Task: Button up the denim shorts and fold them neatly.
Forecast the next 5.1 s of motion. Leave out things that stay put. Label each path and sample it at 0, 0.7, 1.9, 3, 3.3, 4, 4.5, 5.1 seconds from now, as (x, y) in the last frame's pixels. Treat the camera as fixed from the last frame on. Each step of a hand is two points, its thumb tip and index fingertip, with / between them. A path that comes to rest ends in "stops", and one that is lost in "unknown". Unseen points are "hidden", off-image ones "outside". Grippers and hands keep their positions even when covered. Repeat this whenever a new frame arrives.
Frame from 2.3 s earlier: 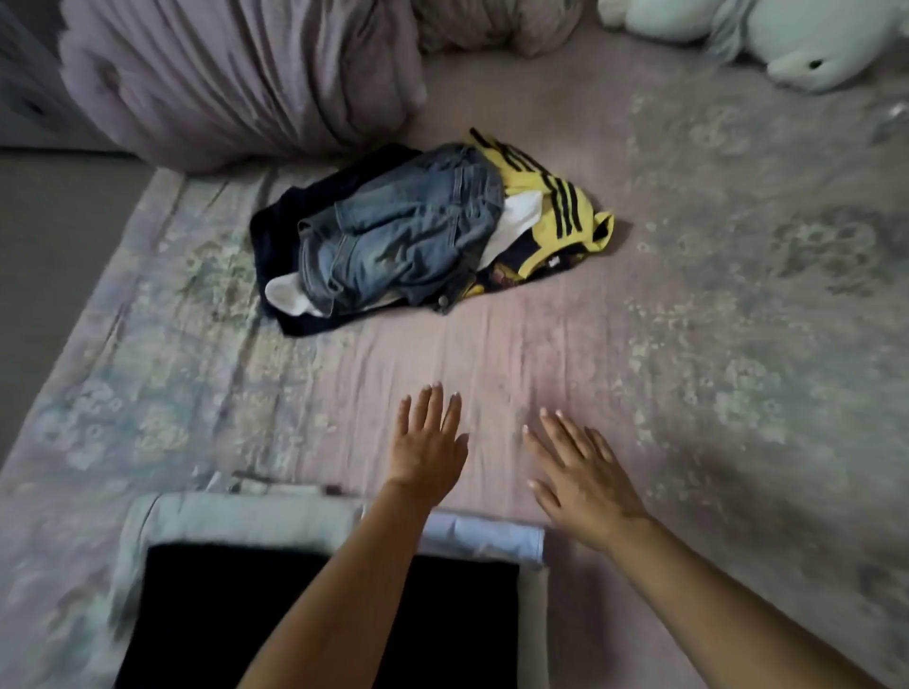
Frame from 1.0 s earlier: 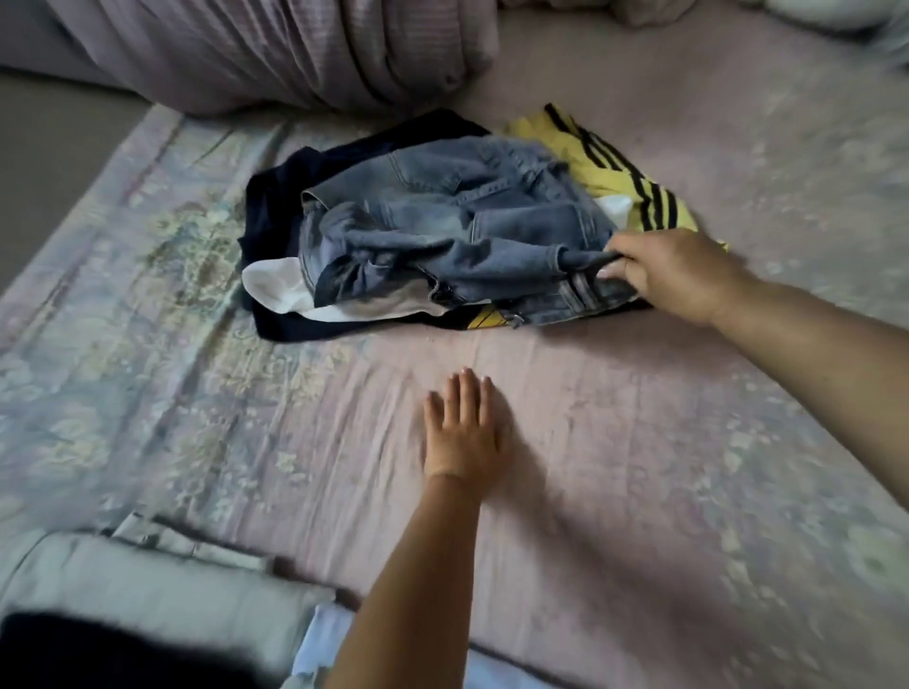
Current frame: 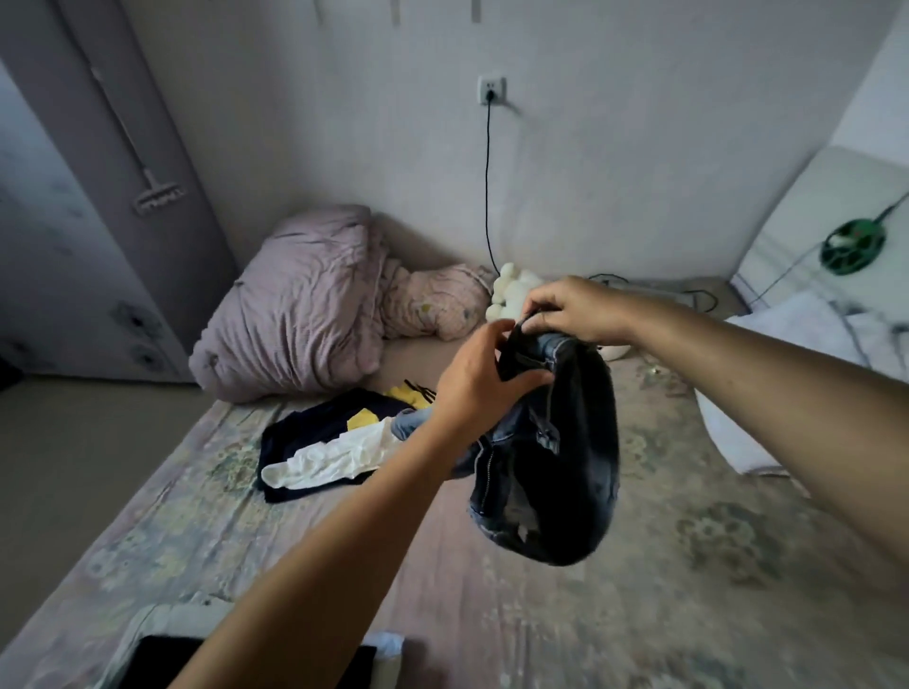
blue denim shorts: (547, 440) (641, 452) (621, 352) (680, 385) (689, 360) (780, 375) (801, 392) (769, 494)
left hand: (548, 375)/(517, 327) (616, 191)/(608, 211) (493, 162)/(466, 156) (503, 132)/(492, 144) (536, 122)/(543, 113) (597, 270)/(574, 211) (597, 257)/(554, 233) (562, 323)/(554, 335)
right hand: (517, 331)/(517, 328) (727, 463)/(696, 438) (870, 225)/(874, 217) (891, 322)/outside outside outside outside outside/(901, 362)

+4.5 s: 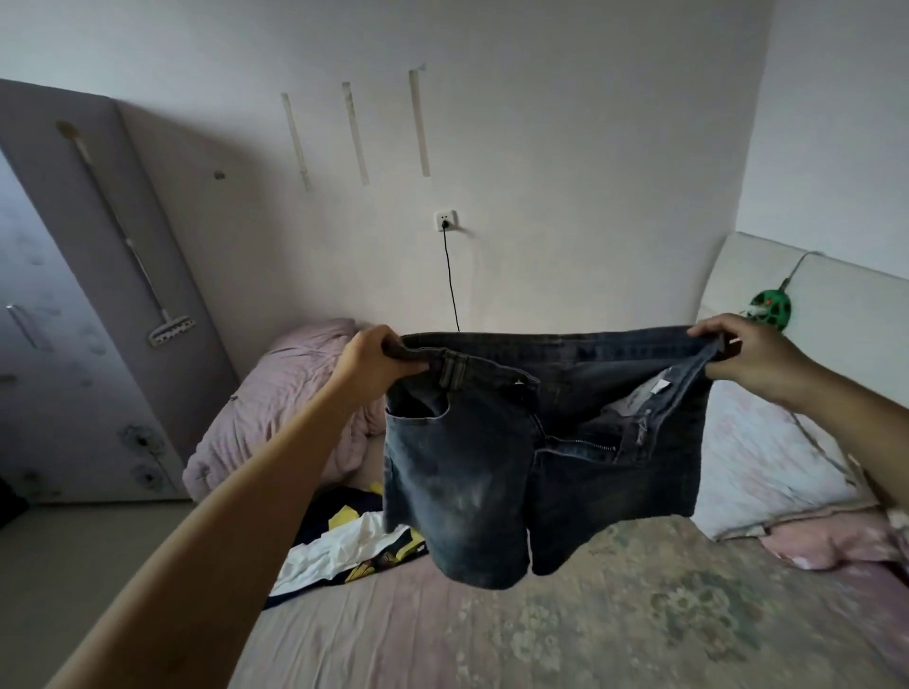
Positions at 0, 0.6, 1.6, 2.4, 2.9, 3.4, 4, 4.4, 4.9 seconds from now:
blue denim shorts: (540, 448) (550, 527) outside outside outside outside outside outside outside
left hand: (433, 367)/(402, 355) (427, 414)/(426, 424) (489, 639)/(486, 642) (545, 679)/(544, 670) (552, 658)/(553, 658) (551, 659)/(555, 658) (551, 662)/(554, 661) (556, 651)/(558, 662) (550, 662)/(549, 653)
right hand: (699, 368)/(688, 335) (684, 426)/(676, 420) (635, 657)/(646, 646) (571, 668)/(573, 677) (570, 663)/(566, 657) (563, 667)/(560, 661) (560, 663)/(555, 659) (561, 666)/(556, 667) (574, 652)/(574, 662)

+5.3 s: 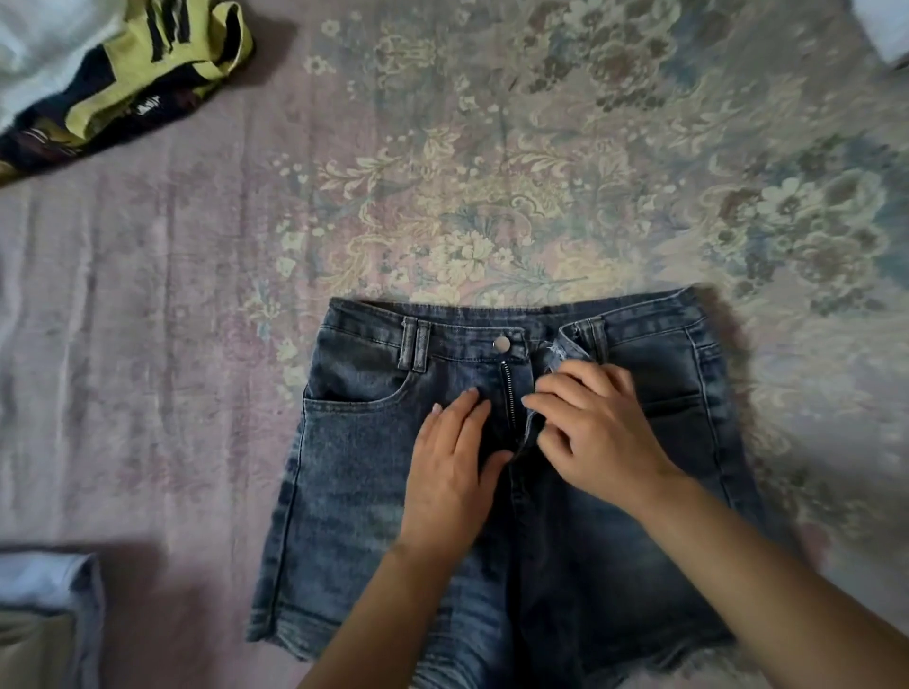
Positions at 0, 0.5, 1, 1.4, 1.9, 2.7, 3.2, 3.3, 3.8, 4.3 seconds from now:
left hand: (505, 443)/(484, 401) (535, 483)/(475, 405) (535, 481)/(474, 409) (534, 476)/(478, 386) (539, 479)/(475, 416) (542, 477)/(488, 411) (495, 332)/(490, 332) (502, 324)/(495, 325) (497, 337)/(509, 343) (501, 343)/(511, 346)
right hand: (546, 410)/(534, 399) (531, 458)/(538, 448) (543, 449)/(538, 448) (544, 442)/(538, 447) (548, 412)/(535, 415) (517, 399)/(521, 392) (536, 331)/(543, 363) (538, 339)/(532, 361) (526, 348)/(528, 338) (522, 357)/(516, 356)

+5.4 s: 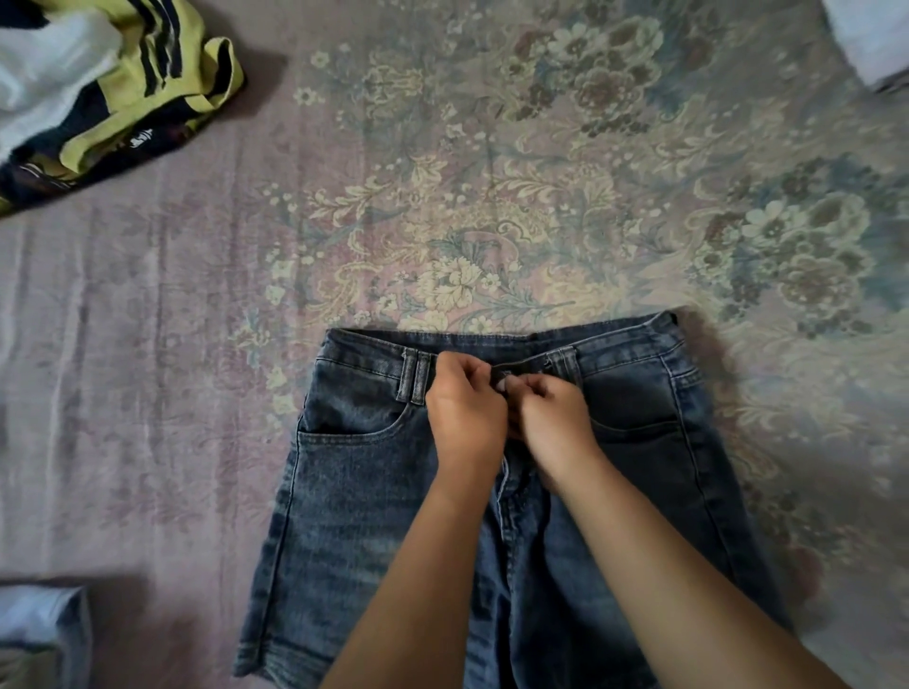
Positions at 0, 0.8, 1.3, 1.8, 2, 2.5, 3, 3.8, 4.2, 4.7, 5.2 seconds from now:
blue denim shorts: (511, 511) (509, 511) (514, 509) (493, 380) (500, 374) (499, 365) (503, 381) (501, 384) (513, 391) (605, 359) (608, 410)
left hand: (474, 365)/(480, 369) (480, 366)/(474, 369) (359, 348)/(331, 349) (426, 279)/(378, 213) (449, 484)/(452, 412) (456, 530)/(483, 486) (480, 567)/(487, 507) (355, 409)/(320, 369) (346, 372)/(352, 366) (762, 364)/(733, 330) (626, 258)/(692, 226)
right hand: (507, 381)/(496, 390) (499, 383)/(494, 391) (630, 332)/(668, 332) (573, 270)/(614, 210) (537, 462)/(542, 407) (601, 511)/(550, 463) (525, 561)/(522, 494) (445, 570)/(481, 494) (436, 591)/(469, 491) (783, 430)/(734, 438) (737, 461)/(761, 463)

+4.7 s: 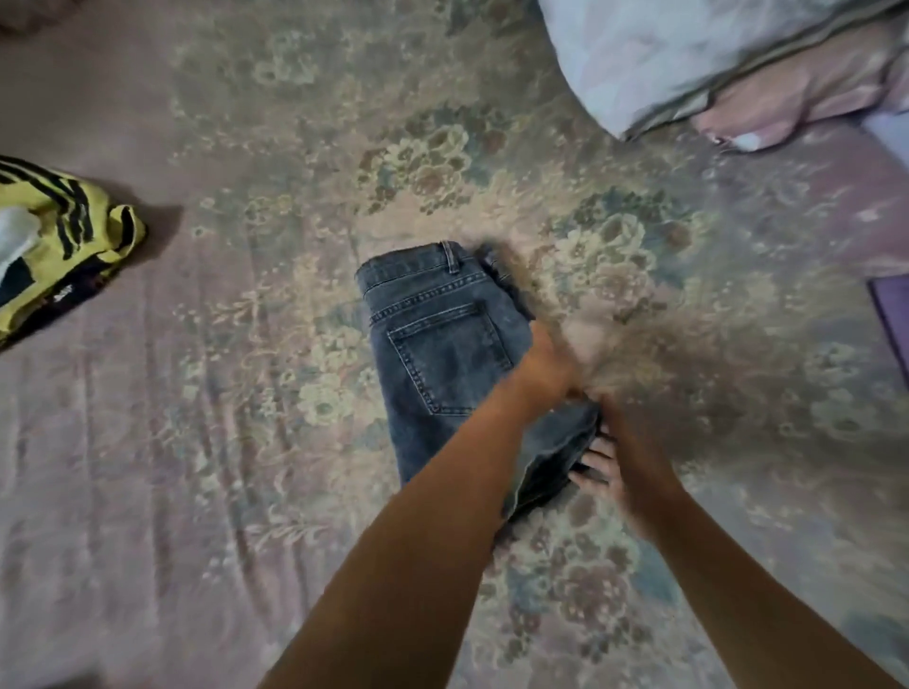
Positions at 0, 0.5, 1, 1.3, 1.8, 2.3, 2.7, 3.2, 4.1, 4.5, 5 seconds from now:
blue denim shorts: (462, 376) (482, 417) (495, 395) (469, 292) (367, 334) (372, 413) (404, 463) (409, 458) (403, 467) (402, 470) (416, 463)
left hand: (566, 351)/(552, 331) (465, 297)/(507, 263) (445, 244)/(480, 244) (321, 182)/(335, 153) (94, 261)/(159, 142) (231, 488)/(261, 442) (387, 481)/(385, 430) (432, 445)/(425, 396) (394, 424)/(429, 375) (405, 428)/(392, 389) (464, 539)/(476, 498)
right hand: (596, 396)/(568, 412) (590, 432)/(612, 429) (594, 388)/(615, 408) (621, 296)/(633, 284) (597, 205)/(585, 199) (553, 469)/(527, 434) (448, 482)/(451, 442) (503, 360)/(507, 302) (505, 410)/(510, 409) (509, 410)/(523, 372) (533, 429)/(551, 397)

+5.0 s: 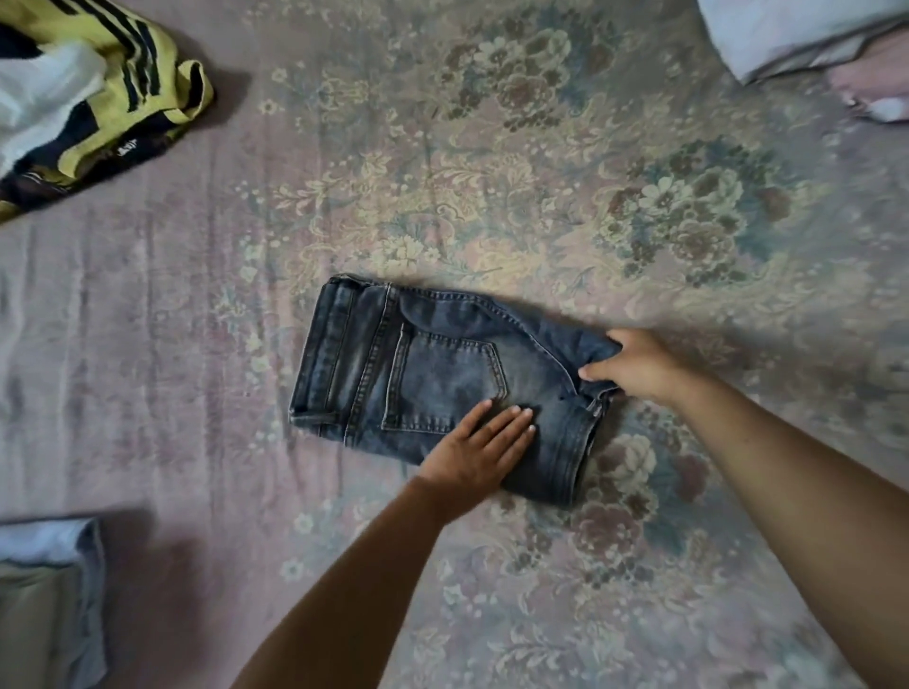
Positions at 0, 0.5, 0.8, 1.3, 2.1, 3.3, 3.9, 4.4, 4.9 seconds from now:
blue denim shorts: (454, 386) (440, 399) (440, 395) (440, 379) (450, 410) (447, 386) (448, 387) (445, 391) (449, 383)
left hand: (492, 463)/(507, 430) (388, 502)/(419, 471) (410, 514)/(427, 468) (404, 479)/(394, 456) (409, 526)/(417, 492) (342, 363)/(341, 381) (339, 325)/(336, 339) (451, 413)/(427, 361) (433, 451)/(419, 357)
right hand: (577, 377)/(598, 350) (528, 509)/(534, 477) (577, 480)/(517, 460) (520, 417)/(534, 429) (525, 502)/(525, 446) (517, 327)/(528, 348) (524, 306)/(526, 337) (469, 447)/(454, 356) (491, 448)/(472, 345)

